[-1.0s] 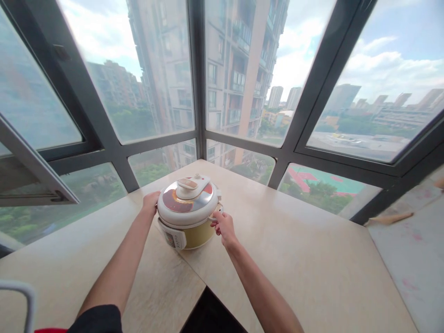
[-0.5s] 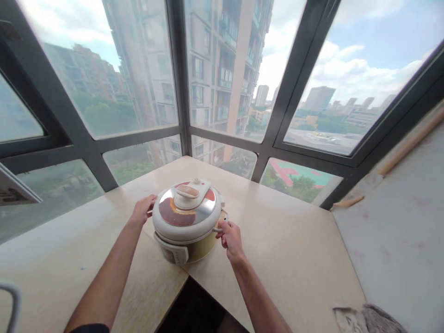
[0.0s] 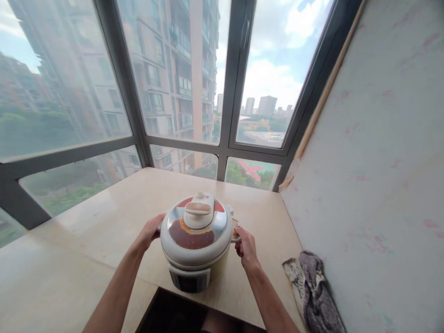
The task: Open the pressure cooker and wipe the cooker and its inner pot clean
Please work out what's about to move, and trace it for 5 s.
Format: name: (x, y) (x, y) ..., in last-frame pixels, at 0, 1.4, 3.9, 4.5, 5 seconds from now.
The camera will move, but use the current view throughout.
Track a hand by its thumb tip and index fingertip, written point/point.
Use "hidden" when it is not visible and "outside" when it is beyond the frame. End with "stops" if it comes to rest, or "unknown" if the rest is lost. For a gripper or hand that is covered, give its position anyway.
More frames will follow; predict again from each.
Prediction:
cream and gold pressure cooker body: (197, 272) (229, 279) hidden hidden (226, 278)
round white and red cooker lid: (197, 227) (230, 231) stops
left hand: (173, 215)/(172, 221) (196, 215)/(197, 224) unknown
right hand: (234, 227)/(236, 238) (269, 239)/(268, 253) (233, 217)/(234, 203) (220, 216)/(222, 205) (220, 217)/(222, 206)

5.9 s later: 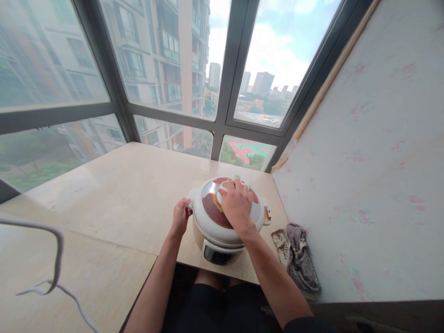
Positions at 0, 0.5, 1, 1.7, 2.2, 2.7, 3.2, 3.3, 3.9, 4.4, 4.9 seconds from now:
cream and gold pressure cooker body: (224, 248) (222, 248) (219, 248) (226, 225) (226, 223) (226, 217) (224, 218) (224, 219) stops
round white and red cooker lid: (228, 207) (228, 208) (225, 209) (246, 182) (268, 163) (256, 183) (254, 185) (254, 186) (253, 186) (255, 185) (263, 186)
right hand: (222, 190)/(227, 182) (223, 187)/(228, 184) (220, 189)/(228, 185) (241, 160)/(243, 166) (270, 150)/(270, 158) (254, 171)/(257, 171) (254, 175)/(257, 175) (254, 175)/(257, 175) (252, 177)/(254, 175) (254, 179)/(256, 177) (270, 200)/(258, 200)

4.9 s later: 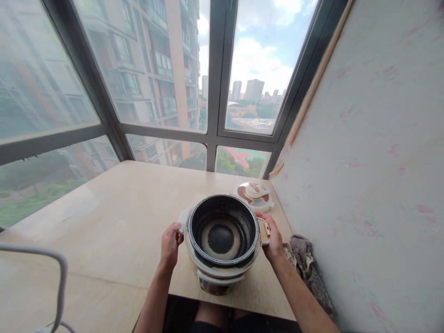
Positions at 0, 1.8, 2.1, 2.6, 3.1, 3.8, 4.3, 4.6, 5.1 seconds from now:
cream and gold pressure cooker body: (222, 243) (198, 234) stops
dark metal inner pot: (223, 230) (197, 217) (233, 201) (313, 257) (276, 262) (272, 258) stops
left hand: (181, 224)/(178, 234) (157, 212)/(163, 196) (199, 221)/(182, 184) (289, 284)/(260, 234) (264, 280)/(241, 245) (257, 278)/(238, 244) (255, 276)/(238, 245) (254, 271)/(236, 246) (254, 268)/(241, 246)
right hand: (268, 214)/(256, 214) (248, 192)/(225, 192) (285, 200)/(275, 174) (363, 267)/(354, 244) (304, 265)/(302, 248) (296, 257)/(295, 244) (294, 255)/(294, 244) (298, 252)/(296, 244) (288, 277)/(304, 257)

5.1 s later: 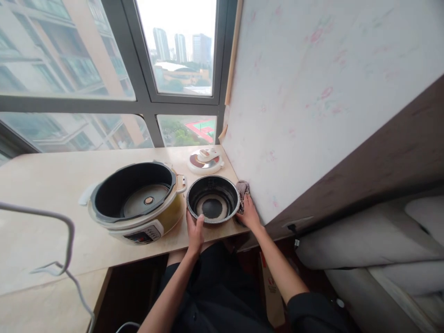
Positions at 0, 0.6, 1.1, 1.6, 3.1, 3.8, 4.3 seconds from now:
cream and gold pressure cooker body: (137, 202) (137, 202) (137, 202) (137, 202) (152, 204) stops
gray patterned cloth: (243, 196) (253, 217) (239, 191) (139, 179) (138, 200) (143, 194) (135, 185)
left hand: (200, 213)/(190, 202) (201, 213)/(189, 200) (204, 213)/(194, 200) (132, 238)/(150, 229) (89, 191)/(96, 187) stops
right hand: (234, 212)/(244, 195) (250, 217)/(253, 208) (245, 197)/(251, 188) (178, 180)/(182, 165) (159, 201)/(152, 198) (159, 207)/(146, 200) (142, 190)/(138, 187)

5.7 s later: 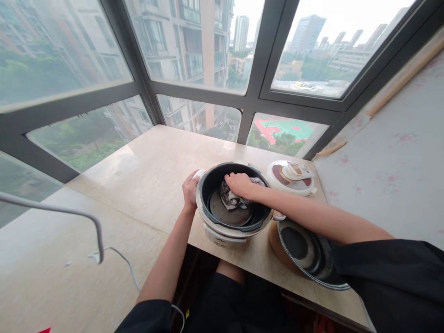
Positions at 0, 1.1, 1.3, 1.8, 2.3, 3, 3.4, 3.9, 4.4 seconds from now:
gray patterned cloth: (237, 195) (248, 200) (238, 193) (225, 204) (256, 206) (215, 180) (245, 202) (264, 209) (262, 179)
right hand: (230, 182)/(228, 181) (239, 191)/(236, 190) (235, 180)/(232, 178) (217, 194)/(210, 190) (258, 196)/(248, 201) (214, 173)/(207, 172) (214, 213)/(214, 215) (268, 198)/(255, 201) (272, 170)/(258, 164)

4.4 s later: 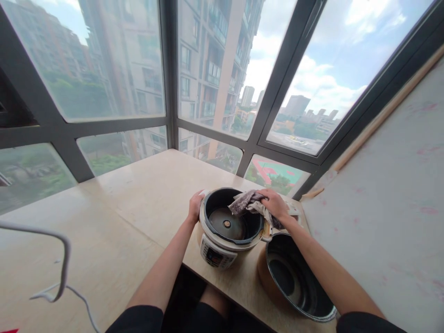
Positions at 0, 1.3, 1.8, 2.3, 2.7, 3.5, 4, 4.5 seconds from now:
gray patterned cloth: (255, 205) (224, 227) (242, 225) (240, 230) (234, 231) (229, 231) (232, 211) (267, 205)
left hand: (204, 194)/(206, 192) (204, 194)/(206, 192) (203, 194)/(206, 192) (204, 195)/(207, 192) (204, 195)/(207, 192) (204, 195)/(206, 192) (205, 194)/(207, 192) (198, 194)/(201, 201)
right hand: (263, 199)/(253, 193) (218, 233)/(210, 214) (231, 215)/(231, 211) (235, 232)/(232, 231) (220, 233)/(215, 229) (216, 231)/(212, 223) (228, 203)/(229, 196) (269, 191)/(272, 188)

